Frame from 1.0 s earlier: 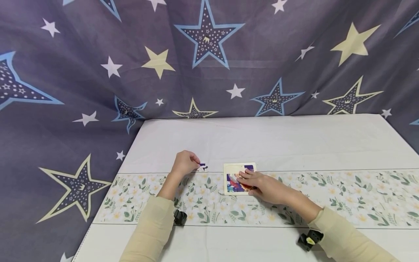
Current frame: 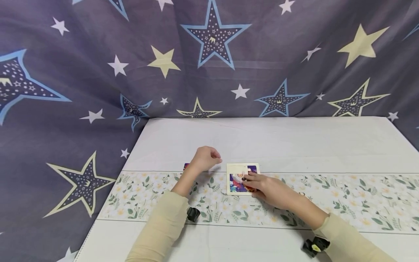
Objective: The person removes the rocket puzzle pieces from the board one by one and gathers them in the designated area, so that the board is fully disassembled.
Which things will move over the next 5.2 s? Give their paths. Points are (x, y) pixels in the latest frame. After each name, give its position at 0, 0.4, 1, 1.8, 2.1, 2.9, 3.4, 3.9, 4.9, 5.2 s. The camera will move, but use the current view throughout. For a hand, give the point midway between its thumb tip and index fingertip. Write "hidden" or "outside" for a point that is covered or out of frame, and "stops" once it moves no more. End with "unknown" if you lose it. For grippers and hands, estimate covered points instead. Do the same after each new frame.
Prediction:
purple corner puzzle piece: (252, 169) (252, 169) (252, 169) (259, 169) (259, 169) (259, 169) (259, 168) (259, 168) (240, 154) (233, 155)
left hand: (217, 159) (235, 164) (250, 170) (252, 172) (253, 172) (251, 166) (251, 165) (253, 165) (233, 150) (226, 150)
right hand: (242, 187) (246, 189) (252, 189) stops

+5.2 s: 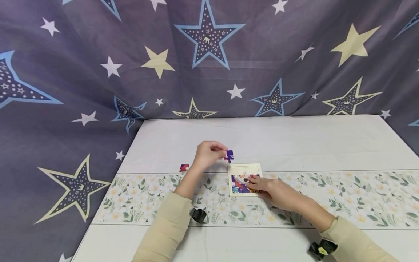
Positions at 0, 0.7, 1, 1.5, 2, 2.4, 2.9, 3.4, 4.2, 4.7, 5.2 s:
purple corner puzzle piece: (229, 156) (220, 164) stops
left hand: (222, 151) (214, 159) (213, 160) (214, 161) (218, 162) (231, 174) (234, 177) (233, 178) stops

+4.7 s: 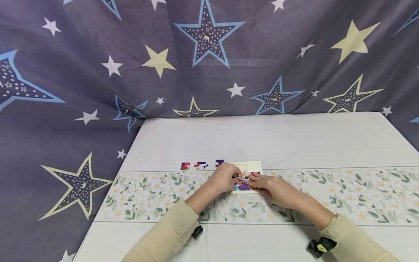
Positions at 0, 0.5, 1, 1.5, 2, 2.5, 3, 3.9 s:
white puzzle piece with purple edge: (239, 178) (238, 178) (236, 177) (228, 171) (217, 168) (204, 169) (187, 176) (184, 178)
left hand: (235, 177) (236, 179) (231, 176) (222, 168) (210, 165) (196, 166) (181, 173) (177, 176)

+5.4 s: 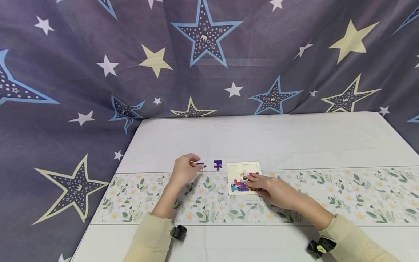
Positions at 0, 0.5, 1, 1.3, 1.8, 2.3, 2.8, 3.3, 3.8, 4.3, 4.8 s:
left hand: (198, 162) (233, 170) (240, 179) (239, 179) (239, 179) (240, 173) (238, 172) (240, 171) (241, 172) (241, 173) (233, 171)

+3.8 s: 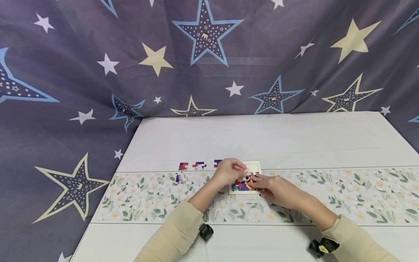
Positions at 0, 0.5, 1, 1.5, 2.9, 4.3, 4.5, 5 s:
rocket window puzzle piece: (247, 177) (246, 176) (239, 176) (218, 181) (196, 180) stops
left hand: (242, 171) (241, 172) (234, 171) (213, 175) (191, 176) (196, 171) (201, 166) (226, 165)

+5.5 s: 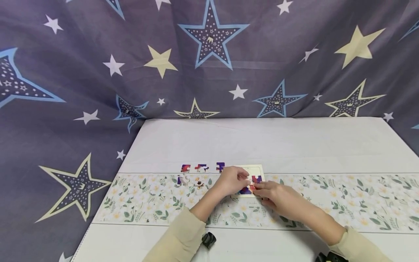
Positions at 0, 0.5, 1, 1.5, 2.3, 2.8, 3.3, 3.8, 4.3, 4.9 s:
red and purple puzzle piece: (257, 179) (257, 179) (256, 179) (257, 179) (258, 178) (258, 179) (258, 179) (258, 179) (248, 169) (228, 170)
left hand: (245, 179) (247, 178) (247, 177) (248, 177) (250, 176) (249, 176) (249, 176) (250, 176) (240, 167) (220, 167)

